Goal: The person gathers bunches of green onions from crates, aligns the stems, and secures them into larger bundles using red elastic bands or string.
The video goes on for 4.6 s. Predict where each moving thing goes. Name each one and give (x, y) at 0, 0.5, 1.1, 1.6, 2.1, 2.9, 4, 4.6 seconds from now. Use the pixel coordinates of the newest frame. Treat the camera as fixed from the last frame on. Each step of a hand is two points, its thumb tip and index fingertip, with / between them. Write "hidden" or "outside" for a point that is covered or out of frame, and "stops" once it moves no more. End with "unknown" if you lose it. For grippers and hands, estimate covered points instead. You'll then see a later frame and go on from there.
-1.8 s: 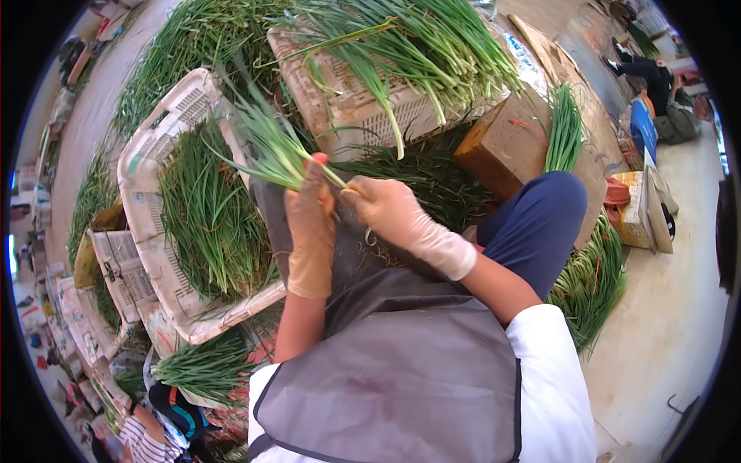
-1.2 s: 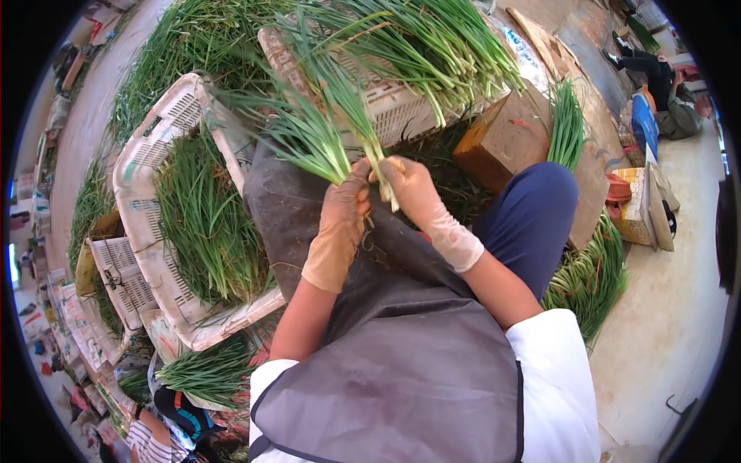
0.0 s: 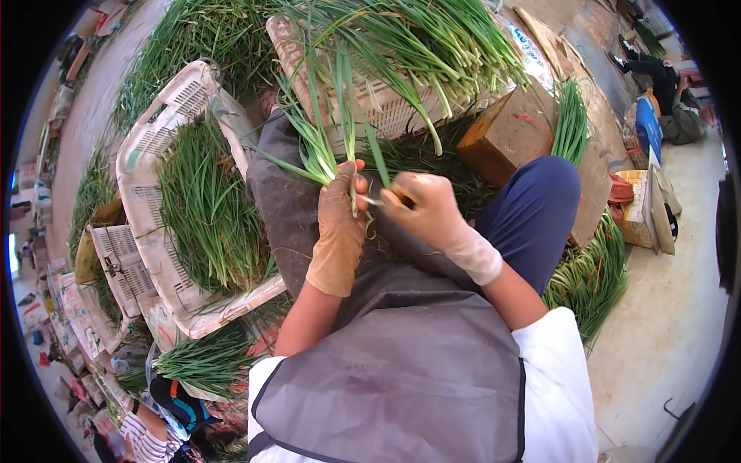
large bunch of green onions: (321, 154) (330, 161) (308, 153) (315, 204) (139, 154) (338, 132) (324, 139) (337, 135)
left hand: (347, 165)/(357, 166) (362, 176)/(372, 175) (328, 183)/(327, 177) (326, 249)/(334, 253) (132, 228)/(155, 192) (361, 163)/(359, 164) (351, 174)/(349, 174) (363, 169)/(371, 170)
right hand: (389, 194)/(407, 197) (369, 165)/(370, 174) (390, 129)/(390, 127) (350, 106)/(346, 113) (435, 220)/(433, 201) (375, 172)/(377, 177) (441, 137)/(434, 147) (430, 159)/(423, 169)

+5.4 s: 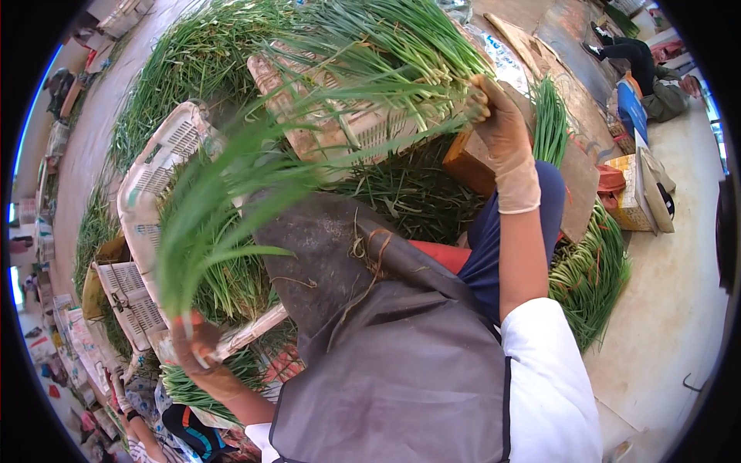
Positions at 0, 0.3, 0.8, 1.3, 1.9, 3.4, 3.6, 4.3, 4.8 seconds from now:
large bunch of green onions: (203, 231) (192, 186) (309, 165) (318, 174) (314, 170) (304, 172) (271, 167) (316, 166) (315, 161)
left hand: (182, 329)/(187, 313) (214, 198)/(238, 183) (353, 177)/(359, 180) (360, 200)/(362, 195) (342, 187)/(357, 180) (344, 198)/(343, 197) (296, 187)/(301, 188) (352, 186)/(354, 187) (355, 182)/(359, 185)
right hand: (488, 83)/(475, 88) (411, 131)/(428, 129) (380, 196)/(389, 195) (369, 181)/(368, 184) (352, 212)/(360, 211) (366, 224)/(375, 223) (408, 186)/(416, 170) (361, 186)/(364, 198) (378, 194)/(389, 176)

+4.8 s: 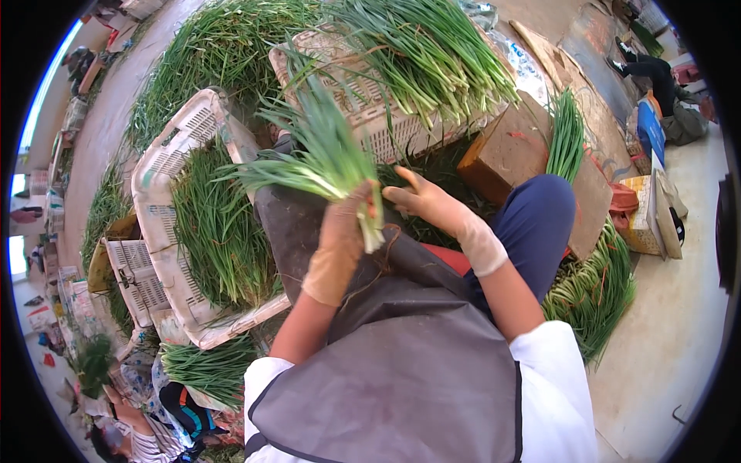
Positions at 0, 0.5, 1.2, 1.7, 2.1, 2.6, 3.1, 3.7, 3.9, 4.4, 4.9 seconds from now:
large bunch of green onions: (326, 156) (304, 169) (326, 171) (334, 158) (317, 162) (302, 159) (304, 160) (266, 149) (274, 153) (309, 159) (291, 160)
left hand: (365, 180)/(369, 183) (351, 184)/(361, 183) (351, 169)/(354, 170) (363, 185)/(367, 174) (345, 190)/(352, 181) (326, 175)/(332, 168) (321, 175)/(330, 163) (283, 166)/(293, 149) (292, 177)/(302, 154) (325, 168)/(334, 156) (316, 167)/(320, 154)
right hand: (387, 194)/(400, 176) (359, 226)/(357, 186) (406, 154)/(411, 153) (376, 210)/(380, 204) (379, 215)/(382, 218) (400, 153)/(402, 156) (435, 211)/(438, 208) (426, 112)/(438, 106) (398, 128)/(408, 129) (387, 216)/(390, 197) (345, 185)/(350, 163)

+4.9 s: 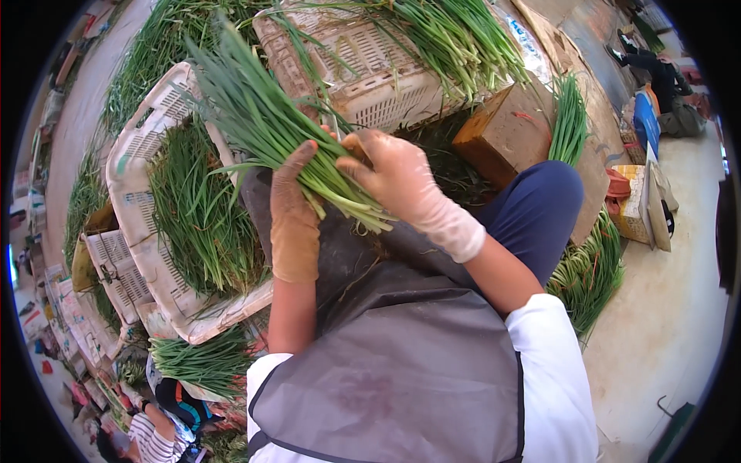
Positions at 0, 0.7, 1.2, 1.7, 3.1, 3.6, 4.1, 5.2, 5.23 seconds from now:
large bunch of green onions: (284, 137) (245, 138) (212, 118) (303, 34) (299, 159) (300, 152) (304, 164) (277, 167) (282, 152)
left hand: (313, 145)/(316, 129) (248, 150)/(267, 133) (268, 161)/(274, 137) (398, 157)/(387, 102) (309, 205)/(318, 132) (334, 207)/(330, 127) (332, 203)/(345, 134) (321, 187)/(327, 153) (330, 187)/(336, 155)
right hand: (346, 164)/(352, 139) (398, 182)/(391, 142) (393, 159)/(396, 128) (386, 157)/(424, 75) (436, 170)/(424, 162) (382, 216)/(395, 189) (397, 218)/(394, 187) (431, 160)/(417, 151) (425, 165)/(415, 151)

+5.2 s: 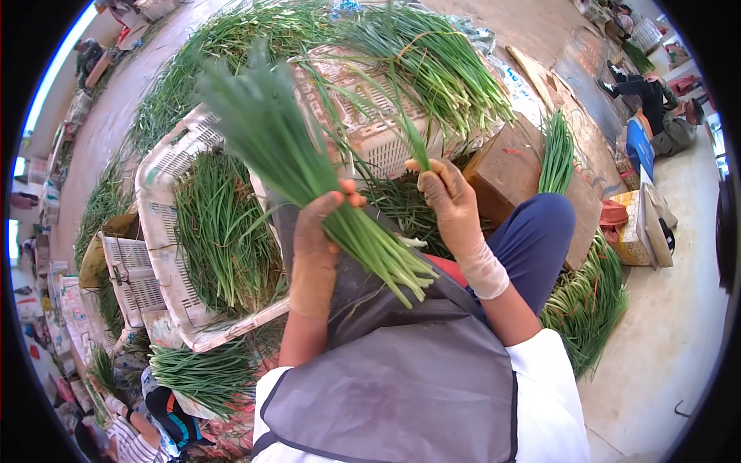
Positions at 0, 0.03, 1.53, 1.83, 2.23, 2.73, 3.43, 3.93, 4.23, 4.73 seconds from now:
large bunch of green onions: (303, 179) (308, 168) (523, 94) (521, 37) (447, 52) (286, 112) (184, 133) (194, 107) (313, 51) (445, 62)
left hand: (338, 195)/(343, 174) (345, 196)/(350, 176) (543, 164)/(541, 140) (542, 76)/(535, 57) (455, 45)/(467, 28) (250, 78)/(284, 51) (158, 139)/(174, 79) (181, 118)/(201, 60) (333, 83)/(345, 41) (434, 80)/(460, 43)
right hand: (425, 177)/(414, 172) (420, 180)/(413, 171) (509, 166)/(532, 142) (550, 139)/(550, 116) (528, 163)/(530, 148) (547, 154)/(536, 147) (319, 179)/(306, 101) (447, 176)/(453, 136) (382, 182)/(427, 94) (491, 187)/(494, 177)

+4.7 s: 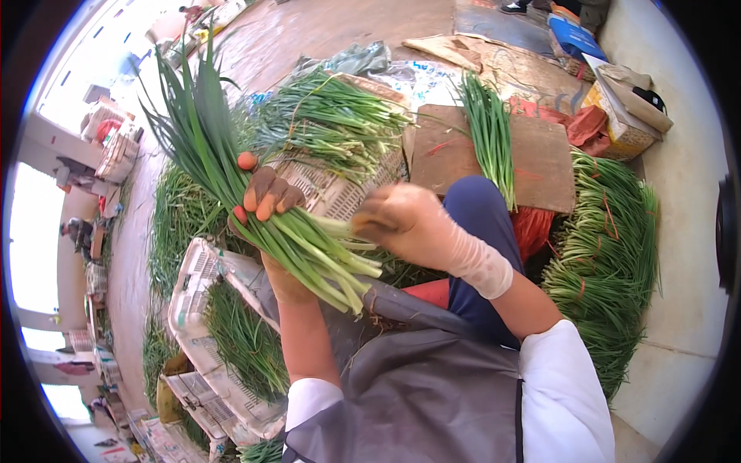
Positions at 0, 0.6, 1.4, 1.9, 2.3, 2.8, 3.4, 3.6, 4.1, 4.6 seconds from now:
large bunch of green onions: (237, 191) (210, 214) (495, 142) (479, 138) (488, 122) (486, 136) (496, 130) (491, 138) (475, 134) (475, 134)
small bunch of trimmed green onions: (490, 139) (490, 139) (540, 147) (526, 89) (498, 123) (494, 142) (504, 131) (497, 136) (481, 130) (481, 130)
few loose green onion stalks: hidden hidden hidden hidden hidden hidden hidden hidden (324, 134) (313, 214)
left hand: (234, 214)/(243, 161) (221, 214)/(219, 171) (505, 165)/(469, 136) (497, 154)/(482, 140) (494, 154)/(469, 135) (496, 171)/(468, 136) (511, 166)/(472, 143) (493, 156)/(467, 140) (315, 272)/(319, 264) (337, 240)/(348, 236)
right hand: (362, 232)/(362, 220) (307, 247)/(305, 166) (536, 164)/(534, 170) (524, 146)/(543, 138) (485, 184)/(510, 176) (530, 173)/(531, 171) (509, 180)/(507, 184) (512, 166)/(515, 159) (339, 147)/(340, 144) (344, 253)/(355, 254)

